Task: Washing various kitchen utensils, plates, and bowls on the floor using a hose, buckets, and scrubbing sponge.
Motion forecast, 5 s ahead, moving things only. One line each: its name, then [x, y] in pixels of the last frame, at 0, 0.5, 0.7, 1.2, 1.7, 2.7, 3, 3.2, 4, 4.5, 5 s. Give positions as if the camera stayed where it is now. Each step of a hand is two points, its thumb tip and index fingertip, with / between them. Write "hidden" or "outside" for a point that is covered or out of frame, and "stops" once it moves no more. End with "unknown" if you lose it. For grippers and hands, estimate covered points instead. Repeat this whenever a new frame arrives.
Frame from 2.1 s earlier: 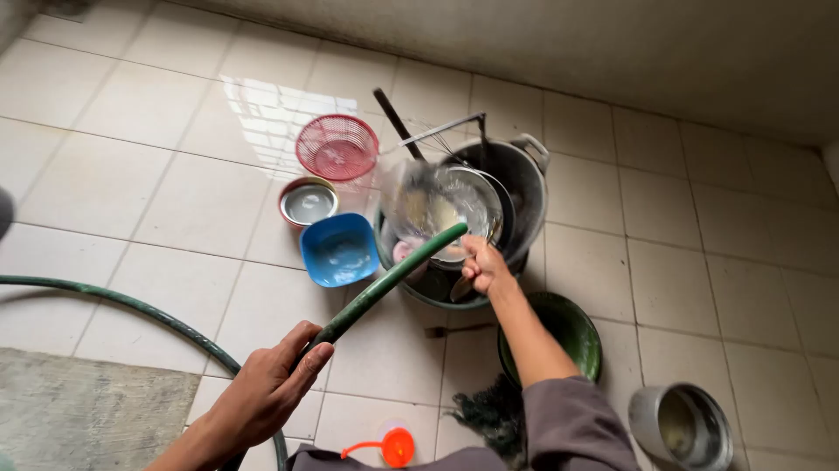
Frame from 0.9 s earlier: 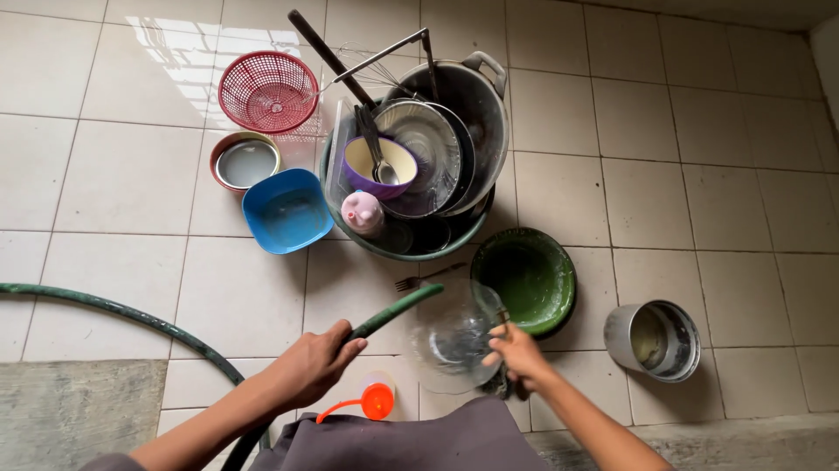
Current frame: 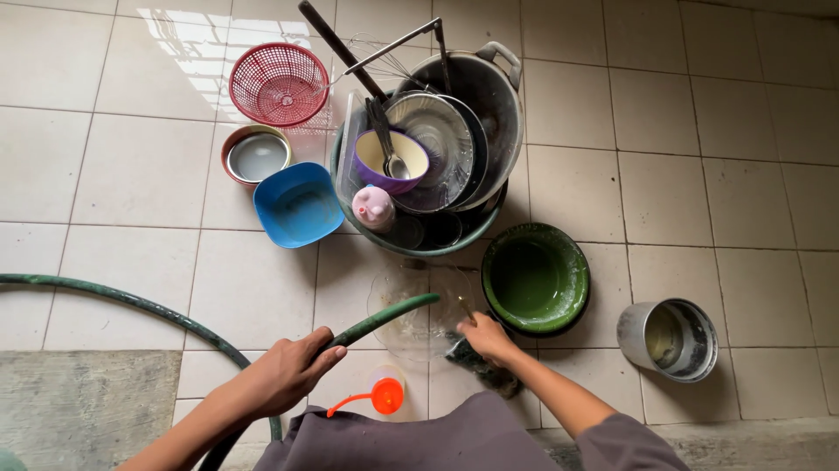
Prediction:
green garden hose: [346, 338] [325, 351] [332, 353] [398, 334] [431, 334] [376, 339] [374, 338] [373, 339] [278, 316] [356, 363] [388, 356]
gold spoon: [467, 310] [420, 298] [424, 295] [548, 273] [573, 279] [548, 228] stops
purple bowl with cream interior: [391, 161] [391, 161] [391, 161] [391, 161] [391, 161] [391, 161] [391, 161] [391, 161] [387, 150] [499, 294] [513, 270]
bunch of metal cutlery: [387, 144] [387, 144] [387, 144] [387, 144] [387, 144] [387, 144] [387, 144] [387, 144] [384, 123] [500, 270] [511, 250]
silver fork: [433, 266] [433, 266] [433, 266] [433, 266] [433, 266] [433, 266] [455, 265] stops
green plastic basin: [535, 279] [535, 279] [535, 279] [535, 279] [535, 271] [568, 186] stops
left hand: [341, 350]/[323, 359] [312, 365]/[295, 374] [319, 367]/[304, 378] [392, 345]/[383, 348] [429, 344]/[413, 347] [368, 353]/[348, 363] [367, 352]/[352, 358] [366, 350]/[351, 360] [266, 340]/[268, 336] [344, 378]/[338, 376] [380, 371]/[363, 375]
right hand: [461, 324]/[467, 328] [434, 327]/[424, 322] [432, 327]/[431, 319] [523, 297]/[523, 296] [556, 308]/[567, 316] [475, 293]/[471, 281] [482, 291]/[480, 276] [476, 293]/[476, 287] [409, 174]/[415, 160] [526, 310]/[526, 278] [525, 293]/[540, 274]

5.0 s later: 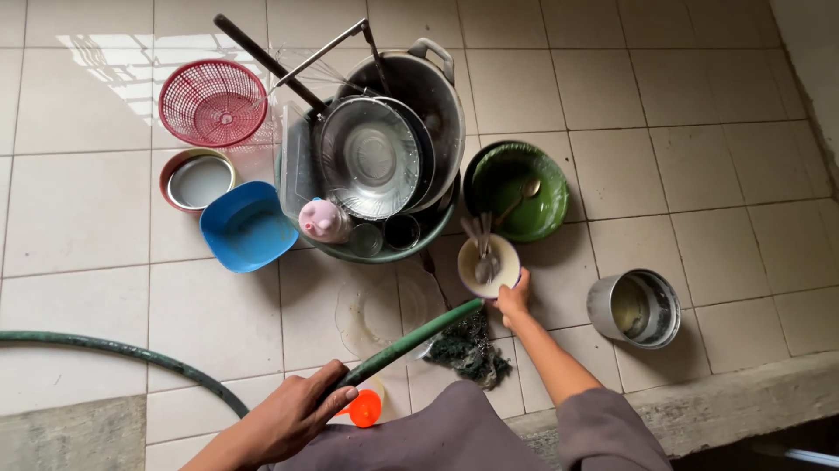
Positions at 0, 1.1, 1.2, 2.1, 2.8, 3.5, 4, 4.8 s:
green garden hose: [361, 373] [358, 364] [361, 361] [385, 325] [389, 320] [401, 311] [296, 345] [232, 378]
gold spoon: [520, 200] [520, 200] [520, 200] [520, 200] [537, 182] [516, 185] [501, 260] [501, 260]
silver fork: [434, 277] [448, 272] [440, 276] [510, 258] [517, 300] stops
clear bottle with blue ring: [334, 228] [334, 228] [334, 228] [334, 228] [334, 228] [334, 228] [334, 228] [381, 215]
pink bottle cap: [320, 218] [320, 218] [320, 218] [320, 218] [320, 218] [320, 218] [320, 218] [413, 156]
left hand: [353, 389]/[337, 395] [353, 378]/[334, 387] [357, 374]/[342, 382] [382, 339]/[373, 339] [386, 332]/[376, 338] [401, 321]/[395, 322] [291, 361]/[288, 358] [231, 413]/[239, 403]
right hand: [502, 288]/[514, 266] [446, 290]/[448, 286] [449, 292]/[454, 286] [510, 262]/[514, 263] [508, 211]/[509, 194] [535, 221]/[531, 211] [465, 230]/[468, 206] [398, 190]/[406, 145]

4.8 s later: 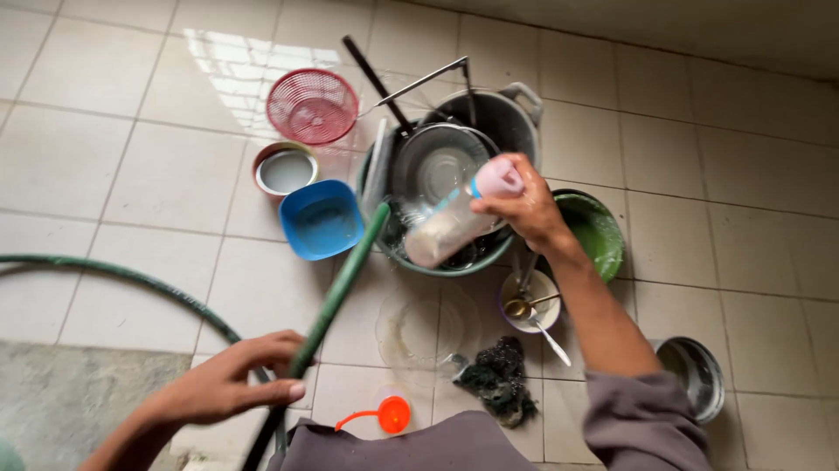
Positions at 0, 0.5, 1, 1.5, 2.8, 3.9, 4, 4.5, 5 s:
green garden hose: [304, 356] [517, 314] [527, 311] [530, 309] [499, 311] [460, 347] [456, 341] [461, 341] [491, 358]
clear bottle with blue ring: [448, 229] [553, 315] [542, 338] [540, 338] [569, 322] [529, 325] [523, 317] [520, 339] [607, 332]
pink bottle cap: [498, 179] [598, 289] [589, 321] [577, 330] hidden hidden hidden hidden [593, 385]
left hand: [303, 389]/[304, 381] [549, 347]/[521, 296] [541, 363]/[521, 309] [539, 369]/[522, 313] [479, 354]/[505, 311] [419, 377]/[448, 348] [417, 370]/[443, 342] [425, 369]/[451, 340] [463, 379]/[486, 360]
right hand: [475, 209]/[491, 168] [578, 305]/[586, 283] [608, 334]/[591, 290] [581, 335]/[570, 319] [545, 342]/[581, 296] [543, 292]/[514, 289] [536, 283]/[504, 292] [529, 335]/[528, 288] [597, 344]/[635, 309]

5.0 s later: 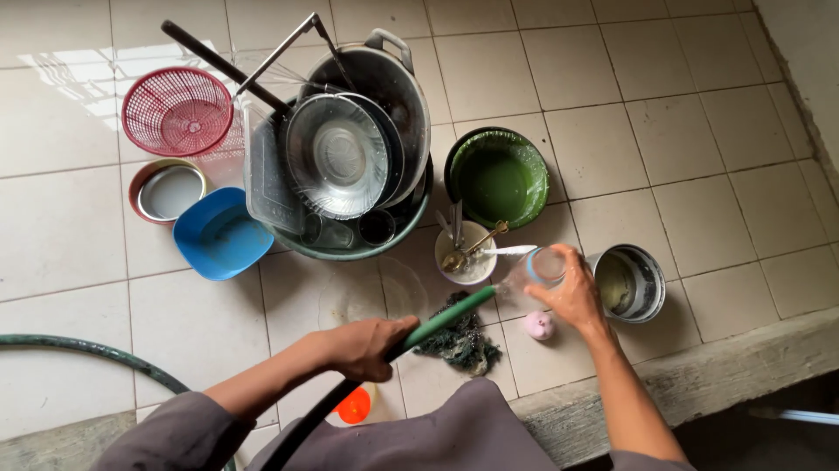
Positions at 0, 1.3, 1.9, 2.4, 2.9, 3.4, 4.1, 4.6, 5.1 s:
green garden hose: [412, 339] [290, 368] [259, 361] [216, 350] [225, 340] [248, 342] [250, 339] [249, 340] [235, 373]
soap bottle with orange cap: [354, 403] [452, 339] [504, 304] stops
small clear cup: [336, 235] [336, 235] [336, 235] [336, 235] [336, 235] [337, 238] [340, 243] [347, 236] [388, 305]
glass mug with handle: [378, 228] [378, 228] [378, 228] [378, 228] [378, 228] [377, 224] [376, 219] [379, 211] [446, 280]
left hand: [385, 369]/[409, 341] [258, 395]/[277, 383] [232, 399]/[245, 373] [200, 393]/[212, 357] [210, 382]/[225, 349] [231, 380]/[243, 351] [230, 380]/[242, 349] [223, 387]/[248, 352] [212, 415]/[226, 382]
right hand: [528, 289]/[556, 246] [463, 353]/[450, 328] [369, 261]/[363, 250] [348, 241]/[320, 223] [343, 232]/[348, 238] [362, 250]/[352, 249] [361, 246]/[350, 243] [368, 245]/[354, 242] [409, 311]/[399, 310]

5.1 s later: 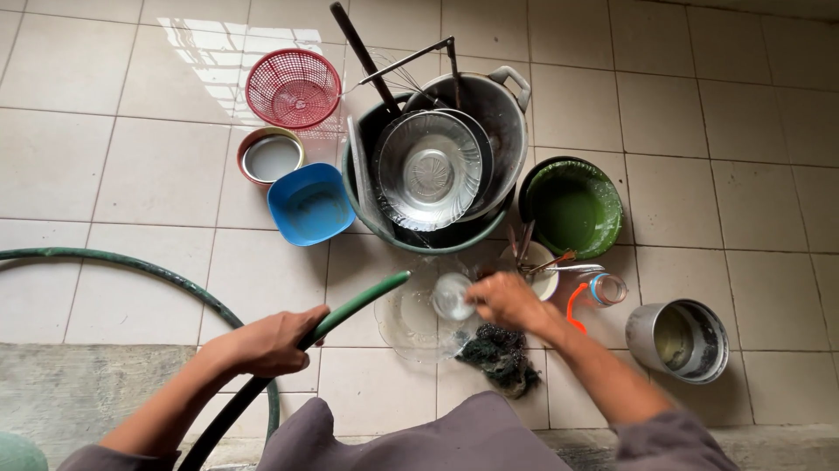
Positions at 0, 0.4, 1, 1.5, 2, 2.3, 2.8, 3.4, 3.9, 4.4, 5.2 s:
green garden hose: [328, 322] [383, 337] [420, 343] [437, 344] [472, 356] [470, 346] [476, 352] [481, 355] [339, 331] [163, 372] [110, 287]
small clear cup: [452, 297] [512, 330] [506, 303] [501, 309] [493, 299] stops
glass mug with handle: [515, 286] [549, 343] [539, 317] [536, 320] [543, 314] [544, 316] [542, 321] [543, 323] [535, 325] [335, 338] [183, 201]
left hand: [303, 354]/[318, 329] [356, 357]/[367, 345] [395, 362]/[403, 350] [409, 366]/[418, 351] [443, 378]/[458, 362] [447, 370]/[460, 354] [449, 373]/[464, 356] [454, 379]/[470, 362] [324, 363]/[336, 344] [151, 418]/[180, 383] [129, 301]/[117, 294]
right hand: [479, 305]/[470, 303] [525, 344]/[518, 340] [516, 318]/[510, 312] [512, 326]/[506, 319] [521, 325]/[533, 297] [541, 337]/[557, 302] [540, 341]/[553, 314] [539, 342]/[538, 335] [548, 348]/[551, 347] [362, 332]/[369, 331] [210, 209]/[233, 205]

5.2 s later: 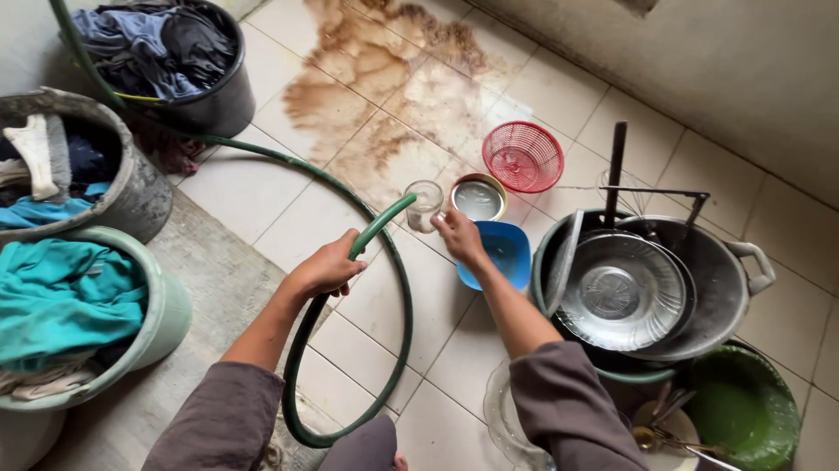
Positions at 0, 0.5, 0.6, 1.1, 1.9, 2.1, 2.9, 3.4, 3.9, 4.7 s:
green garden hose: [361, 245] [365, 265] [362, 265] [355, 249] outside outside outside outside [564, 469] [572, 367]
small clear cup: [617, 447] [617, 447] [617, 447] [617, 447] [617, 447] [617, 447] [617, 447] [634, 442] outside outside
glass mug with handle: [423, 205] [435, 252] [432, 250] [429, 255] outside outside outside stops
left hand: [366, 263]/[359, 252] [350, 285]/[358, 272] [342, 281]/[355, 267] [344, 268]/[353, 256] outside outside outside outside/[577, 467] outside/[549, 465] [564, 392]/[560, 370]
right hand: [431, 219]/[444, 225] [450, 260]/[457, 261] [444, 246]/[450, 252] [444, 245]/[451, 254] outside outside outside [611, 453]/[608, 427] outside [649, 340]/[663, 330]

